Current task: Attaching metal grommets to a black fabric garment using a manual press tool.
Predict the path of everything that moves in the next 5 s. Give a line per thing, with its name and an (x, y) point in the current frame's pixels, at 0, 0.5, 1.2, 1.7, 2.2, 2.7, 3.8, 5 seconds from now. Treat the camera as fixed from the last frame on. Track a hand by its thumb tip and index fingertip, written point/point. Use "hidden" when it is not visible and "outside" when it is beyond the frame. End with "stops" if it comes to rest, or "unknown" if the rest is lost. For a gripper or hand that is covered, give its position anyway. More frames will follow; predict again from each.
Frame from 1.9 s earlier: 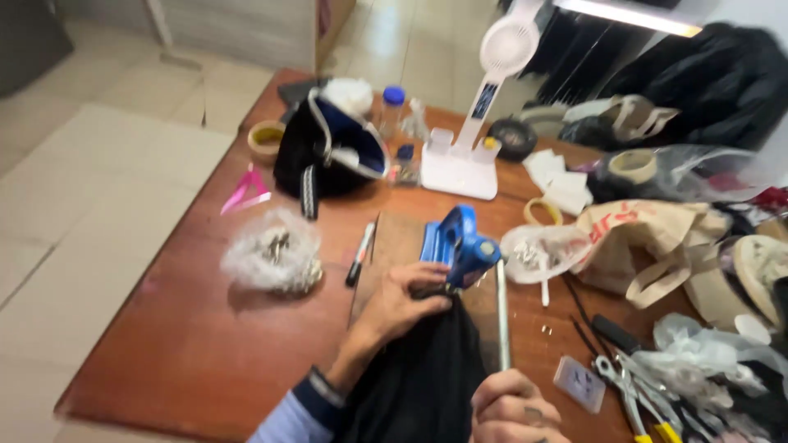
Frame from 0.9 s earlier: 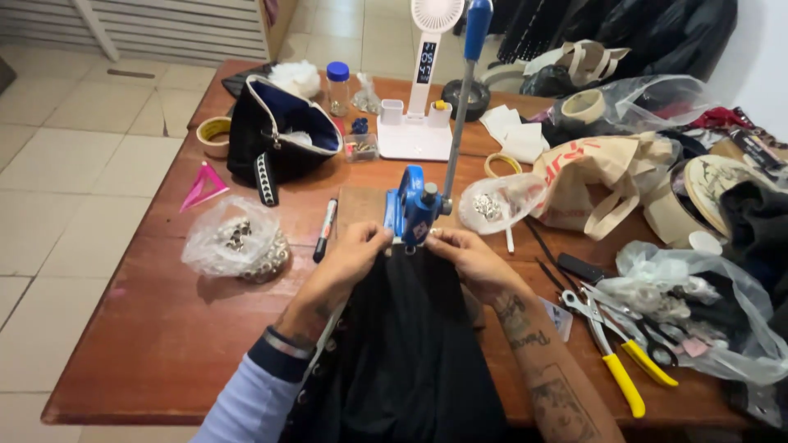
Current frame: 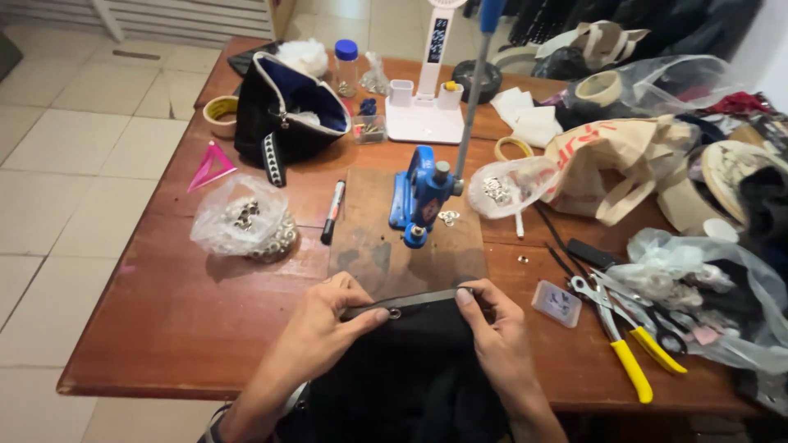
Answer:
black fabric garment: (406, 381) (400, 372) (417, 362) (415, 355) (411, 359) (405, 352) (407, 321) (408, 318)
small silver grommet: (522, 258) (522, 258) (522, 258) (519, 251) (412, 229) (416, 232) hidden hidden
left hand: (379, 317)/(374, 319) (385, 301)/(389, 307) (403, 285)/(402, 286) (393, 285)/(391, 283) (394, 301)/(395, 283) (401, 281)/(411, 269) (404, 225)/(404, 213) (418, 242)/(419, 224)
right hand: (462, 297)/(450, 297) (461, 283)/(451, 282) (459, 282)/(455, 278) (522, 258)/(524, 253) (416, 234)/(421, 223) (436, 281)/(424, 281) (423, 215)/(424, 222) (474, 226)/(484, 224)

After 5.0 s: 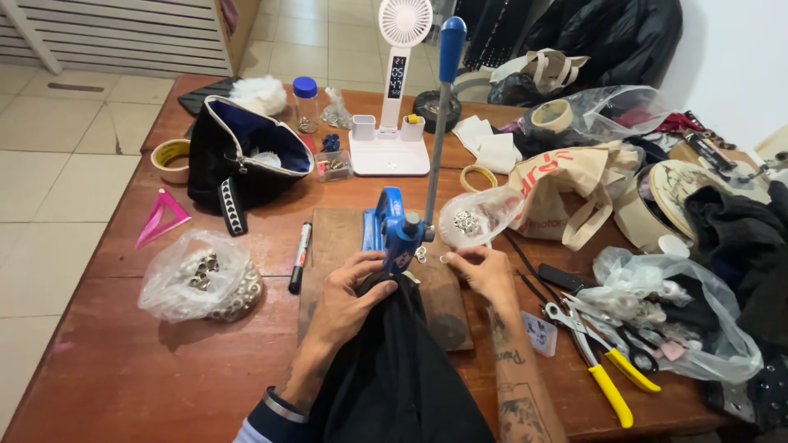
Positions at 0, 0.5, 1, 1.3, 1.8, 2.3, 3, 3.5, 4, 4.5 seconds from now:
black fabric garment: (392, 372) (389, 375) (382, 377) (388, 376) (387, 378) (389, 376) (379, 371) (375, 370) (397, 370) (392, 377)
metal press lever with blue grip: (442, 117) (442, 117) (442, 117) (442, 117) (442, 117) (442, 117) (432, 287) (436, 309) (443, 118) (443, 118)
thin silver washer ring: (445, 258) (421, 266) (386, 278) (387, 275) (386, 275) (391, 276) (391, 276) (391, 276) (391, 276) hidden
left hand: (395, 289)/(395, 269) (387, 291)/(391, 270) (387, 294)/(392, 271) (394, 297)/(394, 270) (395, 298)/(395, 270) (391, 297)/(391, 270) (385, 296)/(388, 274) (389, 295)/(392, 273) (395, 300)/(380, 252) (375, 273)/(375, 277)
right hand: (449, 259)/(458, 255) (401, 284)/(400, 275) (392, 288)/(390, 277) (390, 282)/(393, 276) (383, 286)/(390, 278) (483, 125)/(448, 111) (467, 379)/(462, 398) (423, 379)/(437, 406) (462, 137)/(448, 137) (412, 273)/(412, 271)

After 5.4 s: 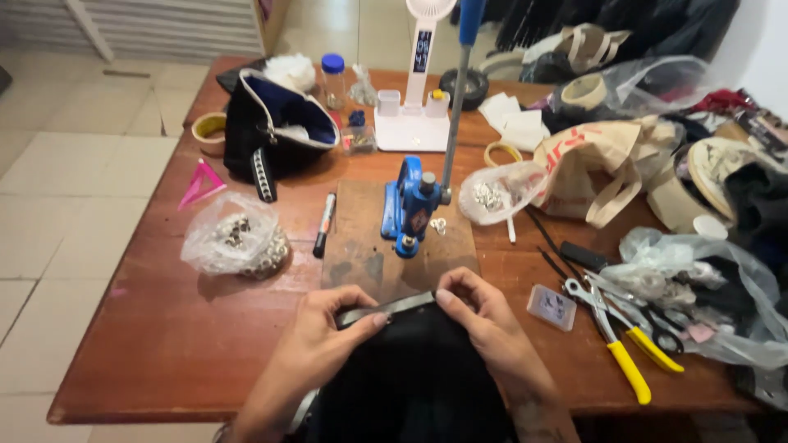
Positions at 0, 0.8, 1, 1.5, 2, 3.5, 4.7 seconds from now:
black fabric garment: (406, 381) (419, 349) (420, 347) (403, 362) (403, 369) (382, 379) (400, 339)
small silver grommet: hidden hidden hidden (492, 199) (470, 231) (391, 245) hidden
left hand: (380, 325)/(378, 324) (374, 303)/(371, 307) (380, 303)/(374, 304) (371, 300)/(374, 295) (366, 317)/(366, 315) (367, 340)/(370, 332) (388, 254)/(390, 261)
right hand: (441, 302)/(436, 301) (500, 206)/(498, 194) (492, 207)/(493, 199) (497, 205)/(496, 195) (472, 241)/(471, 230) (297, 273)/(299, 260) (421, 250)/(417, 257)

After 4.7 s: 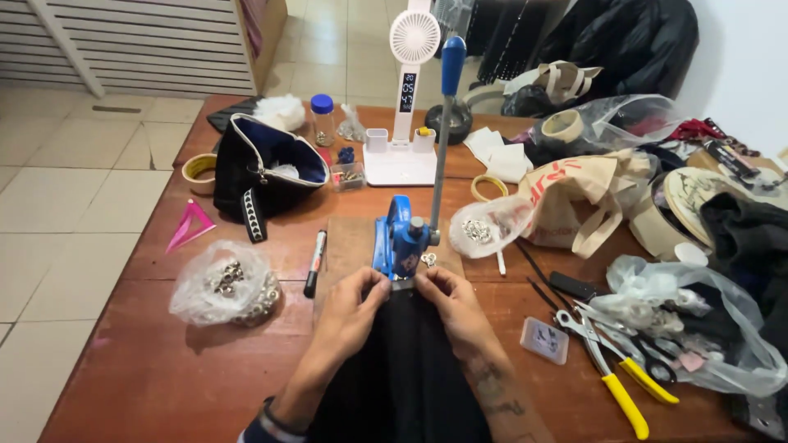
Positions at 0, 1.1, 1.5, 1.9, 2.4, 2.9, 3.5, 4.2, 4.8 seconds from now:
thin silver washer ring: hidden hidden hidden (437, 263) (470, 268) (440, 271) (397, 274) stops
left hand: (385, 287)/(387, 293) (405, 289)/(404, 267) (401, 285)/(403, 267) (404, 291)/(401, 270) (400, 290)/(395, 267) (393, 291)/(397, 270) (400, 291)/(399, 269) stops
right hand: (418, 281)/(414, 287) (402, 260)/(406, 268) (413, 267)/(420, 261) (441, 263)/(460, 255) (462, 277)/(467, 273) (402, 283)/(397, 273) (393, 284)/(399, 275) (395, 281)/(401, 281) (400, 290)/(403, 276)

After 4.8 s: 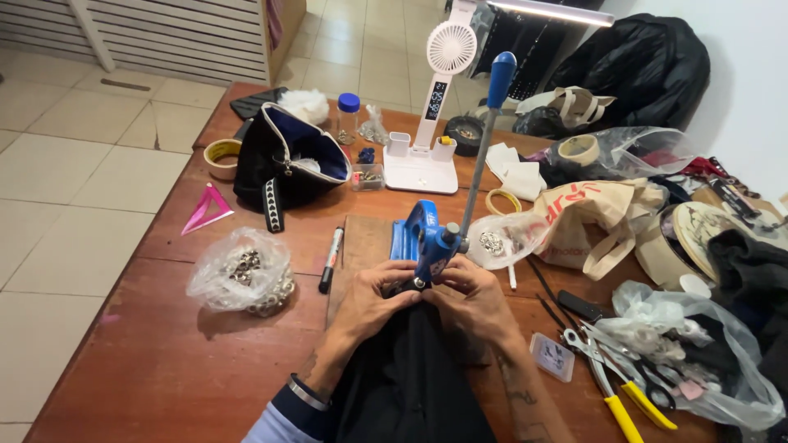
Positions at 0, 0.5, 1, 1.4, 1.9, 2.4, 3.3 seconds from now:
metal press lever with blue grip: (486, 138) (490, 135) (489, 306) (483, 313) (474, 319) (518, 164) (485, 145)
thin silver washer ring: (419, 283) (420, 284) (420, 284) (420, 284) (420, 284) (420, 284) (434, 291)
left hand: (421, 298)/(422, 273) (416, 298)/(420, 275) (414, 297)/(418, 274) (412, 299)/(416, 278) (415, 295)/(418, 273) (418, 298)/(420, 276) (405, 275)/(404, 279)
right hand: (422, 294)/(427, 280) (565, 48)/(520, 40) (515, 359)/(505, 394) (465, 384)/(487, 390) (447, 387)/(456, 420) (571, 61)/(540, 85) (438, 278)/(435, 279)

